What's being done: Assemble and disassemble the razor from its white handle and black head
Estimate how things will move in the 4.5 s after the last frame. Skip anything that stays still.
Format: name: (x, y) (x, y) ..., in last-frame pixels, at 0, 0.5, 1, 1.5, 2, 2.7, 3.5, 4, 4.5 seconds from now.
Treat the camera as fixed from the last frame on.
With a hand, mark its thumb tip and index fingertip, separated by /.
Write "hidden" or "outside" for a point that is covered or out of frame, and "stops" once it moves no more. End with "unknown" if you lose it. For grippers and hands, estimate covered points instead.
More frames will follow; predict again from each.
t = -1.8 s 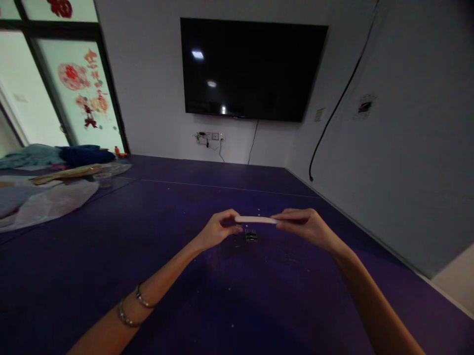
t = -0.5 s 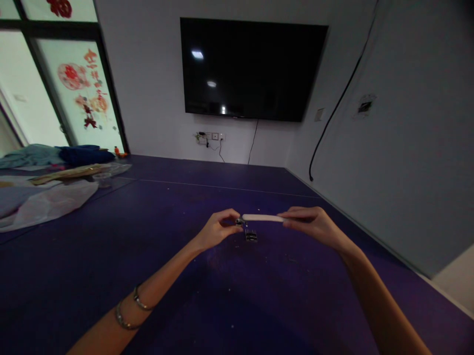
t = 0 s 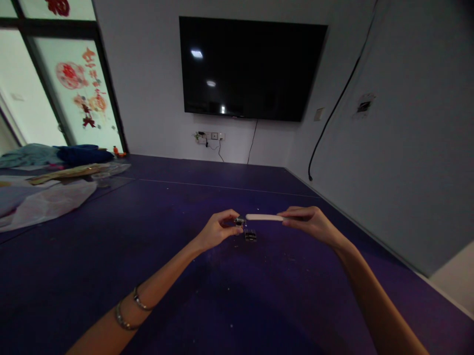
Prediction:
pale pink toothbrush: (270, 218) (268, 219) (268, 218) (264, 195) (261, 213) (256, 239) (257, 242) (259, 238) (254, 243)
left hand: (244, 231)/(242, 226) (245, 231)/(242, 225) (245, 232)/(242, 227) (240, 221)/(235, 221) (230, 212)/(235, 221) (236, 219)/(237, 226) (237, 222)/(238, 227) stops
right hand: (285, 223)/(276, 218) (282, 224)/(275, 218) (280, 224)/(273, 218) (271, 211)/(268, 206) (262, 227)/(259, 222) (260, 254)/(253, 250) (260, 258)/(254, 253) (258, 258)/(252, 253) (256, 258)/(250, 254)

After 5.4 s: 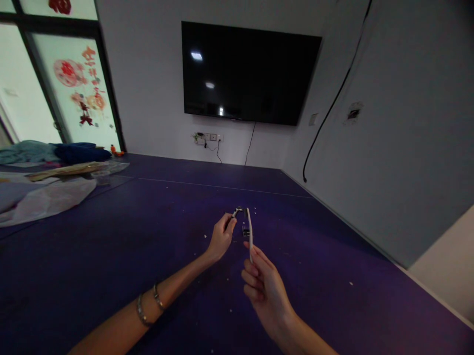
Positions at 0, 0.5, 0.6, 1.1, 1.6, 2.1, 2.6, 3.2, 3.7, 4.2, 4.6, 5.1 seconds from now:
pale pink toothbrush: (251, 235) (250, 230) (245, 236) (246, 236) (247, 233) (245, 239) (251, 228) (278, 200) (264, 224) (265, 225) (265, 226) (260, 224)
white and black razor handle: (233, 217) (232, 217) (232, 216) (232, 217) (233, 218) (233, 217) (233, 217) (242, 225) (240, 224) (241, 224) (241, 225) (242, 230)
left hand: (236, 220)/(237, 224) (235, 219)/(236, 224) (235, 218)/(236, 223) (235, 219)/(236, 223) (236, 220)/(237, 225) (236, 220)/(237, 225) (237, 218)/(238, 224) (246, 228)/(246, 228) (242, 225)/(245, 229) (243, 225)/(246, 229) stops
right hand: (251, 250)/(247, 247) (248, 248)/(245, 245) (245, 251)/(241, 248) (243, 251)/(241, 248) (243, 251)/(241, 249) (244, 251)/(241, 250) (251, 248)/(245, 246) (284, 214)/(280, 212) (272, 226)/(273, 233) (271, 227)/(273, 236) (270, 227)/(273, 238) (267, 226)/(270, 237)

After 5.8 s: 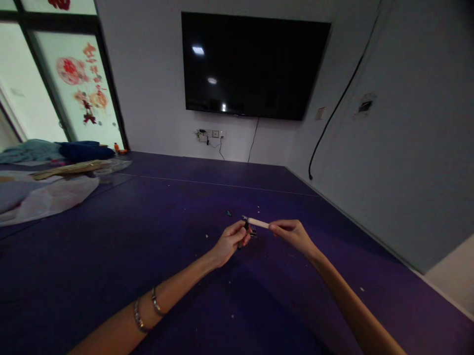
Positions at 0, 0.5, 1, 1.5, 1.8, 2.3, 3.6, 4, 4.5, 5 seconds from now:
pale pink toothbrush: (262, 225) (264, 225) (271, 218) (262, 218) (261, 219) (261, 221) (248, 225) (248, 230) (245, 230) (243, 236)
left hand: (248, 227)/(251, 233) (249, 229)/(252, 234) (247, 225)/(249, 228) (243, 225)/(248, 229) (243, 226)/(247, 229) (243, 226)/(246, 229) (241, 223)/(242, 225) stops
right hand: (271, 227)/(271, 234) (272, 227)/(270, 230) (281, 221)/(278, 222) (278, 223)/(269, 217) (276, 227)/(267, 220) (276, 228)/(268, 224) (251, 238)/(248, 243) (248, 246)/(243, 253) (246, 243)/(241, 251) (244, 247)/(238, 253)

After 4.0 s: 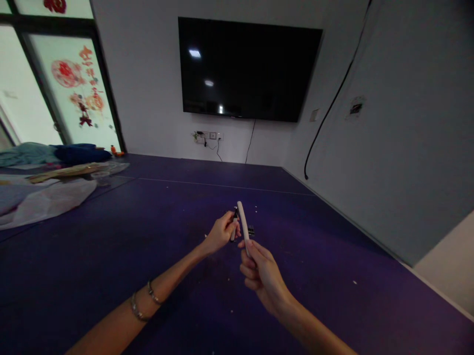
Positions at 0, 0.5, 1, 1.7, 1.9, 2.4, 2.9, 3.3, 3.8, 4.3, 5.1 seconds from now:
pale pink toothbrush: (245, 228) (243, 228) (240, 233) (241, 233) (241, 228) (237, 233) (241, 225) (245, 228) (244, 234) (254, 218) (248, 220)
white and black razor handle: (235, 225) (237, 229) (235, 229) (235, 228) (236, 228) (233, 228) (237, 227) (235, 225) (235, 225) (237, 227) (234, 239)
left hand: (239, 222)/(239, 223) (241, 225)/(242, 226) (240, 223)/(241, 225) (241, 223)/(240, 225) (240, 223)/(240, 225) (238, 221)/(239, 222) (239, 224)/(239, 226) (240, 223)/(238, 225) (241, 223)/(239, 226) (243, 223)/(241, 225) (241, 234)/(239, 237)
right hand: (246, 243)/(241, 250) (244, 240)/(239, 248) (241, 244)/(235, 251) (242, 244)/(236, 250) (241, 242)/(236, 249) (239, 242)/(234, 248) (240, 240)/(235, 247) (244, 242)/(239, 249) (244, 243)/(239, 250) (255, 231)/(250, 235) (256, 221)/(254, 225)

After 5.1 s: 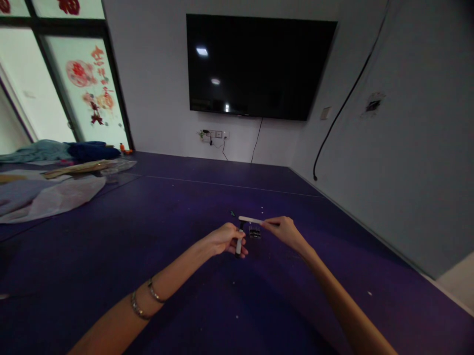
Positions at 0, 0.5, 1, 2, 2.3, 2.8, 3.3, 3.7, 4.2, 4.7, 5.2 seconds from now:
pale pink toothbrush: (254, 221) (256, 219) (256, 220) (260, 219) (260, 220) (264, 215) (279, 201) (272, 220) (248, 256) stops
white and black razor handle: (239, 241) (241, 241) (241, 242) (241, 242) (241, 242) (242, 241) (235, 223) (236, 222) (238, 226) stops
left hand: (247, 236)/(245, 238) (249, 236)/(245, 238) (251, 237)/(246, 239) (248, 238)/(246, 237) (249, 237)/(246, 238) (250, 236)/(247, 236) (241, 221)/(239, 221) (242, 219)/(240, 220) (245, 224)/(243, 225) stops
right hand: (263, 223)/(260, 227) (264, 223)/(261, 225) (265, 223)/(262, 225) (267, 224)/(264, 225) (267, 225)/(264, 226) (271, 220)/(268, 220) (278, 210)/(274, 199) (270, 219)/(267, 225) (247, 248)/(250, 251) (247, 240)/(251, 245) (257, 229)/(254, 228)

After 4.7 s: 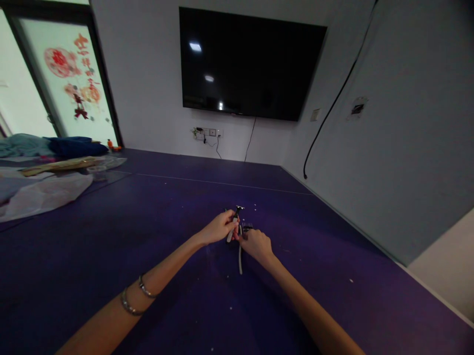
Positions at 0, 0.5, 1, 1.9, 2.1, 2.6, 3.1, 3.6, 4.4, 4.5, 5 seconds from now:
black razor head: (247, 226) (247, 226) (248, 226) (250, 219) (250, 219) (250, 207) (241, 207) stops
right hand: (241, 235)/(245, 241) (251, 225)/(247, 225) (250, 228)/(247, 227) (256, 221)/(250, 220) (257, 221)/(250, 218) (255, 211)/(252, 209) (248, 209)/(244, 208) (249, 209)/(243, 207) (249, 211)/(252, 210) (250, 211)/(253, 211) (252, 212)/(254, 214)

